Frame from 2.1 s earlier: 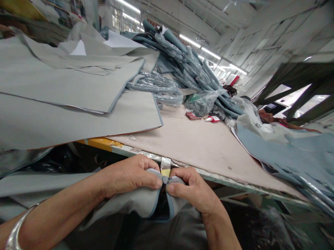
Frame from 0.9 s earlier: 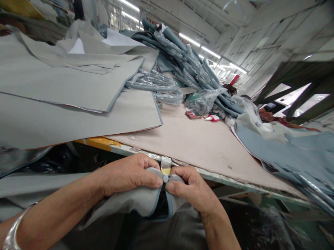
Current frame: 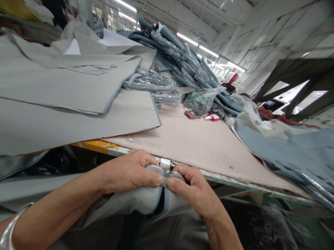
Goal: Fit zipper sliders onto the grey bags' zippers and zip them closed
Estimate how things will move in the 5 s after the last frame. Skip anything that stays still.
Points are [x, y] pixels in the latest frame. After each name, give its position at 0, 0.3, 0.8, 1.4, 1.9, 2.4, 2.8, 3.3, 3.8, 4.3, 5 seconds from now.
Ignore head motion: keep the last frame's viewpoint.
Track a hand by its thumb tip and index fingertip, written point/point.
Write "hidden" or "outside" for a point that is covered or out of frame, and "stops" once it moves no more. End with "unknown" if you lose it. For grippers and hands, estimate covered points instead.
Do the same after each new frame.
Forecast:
grey bag with blue zipper: [140, 209] [137, 210] [135, 213] [135, 214] [136, 214] [137, 214] [137, 213] [138, 213] [138, 213] [138, 213] [139, 210]
left hand: [164, 185]/[159, 186] [161, 187]/[154, 184] [156, 194]/[156, 187] [161, 196]/[150, 195] [161, 194]/[151, 194] [162, 191]/[154, 190] [162, 191]/[153, 190] [165, 189]/[155, 188] [166, 189]/[155, 190] [166, 189]/[155, 190] [166, 189]/[158, 188]
right hand: [166, 182]/[173, 189] [166, 187]/[176, 192] [168, 193]/[172, 194] [168, 192]/[170, 194] [167, 191]/[172, 194] [168, 194]/[172, 195] [168, 194]/[172, 194] [167, 193]/[171, 194] [167, 193]/[171, 195] [167, 194]/[170, 195] [167, 188]/[173, 193]

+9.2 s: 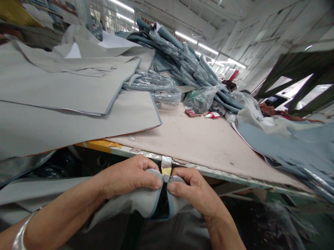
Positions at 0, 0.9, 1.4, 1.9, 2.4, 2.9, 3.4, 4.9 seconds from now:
grey bag with blue zipper: [139, 210] [142, 207] [142, 207] [144, 203] [144, 202] [127, 202] [109, 202] [150, 197]
left hand: [163, 185]/[156, 186] [165, 182]/[159, 183] [167, 180]/[161, 179] [165, 180]/[159, 181] [167, 182]/[158, 182] unknown
right hand: [169, 188]/[175, 192] [168, 183]/[173, 189] [169, 178]/[176, 185] [168, 177]/[171, 184] [170, 179]/[171, 186] unknown

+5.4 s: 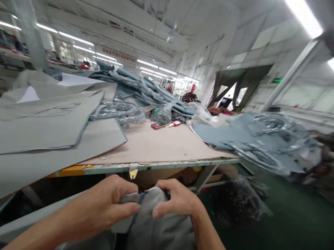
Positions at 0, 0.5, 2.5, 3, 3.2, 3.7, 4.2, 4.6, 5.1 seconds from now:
grey bag with blue zipper: [138, 226] outside outside outside hidden hidden outside hidden hidden
metal zipper slider: hidden hidden hidden [188, 231] outside outside outside outside outside
right hand: [152, 216]/[158, 201] outside outside [201, 229]/[206, 249] outside outside outside outside outside

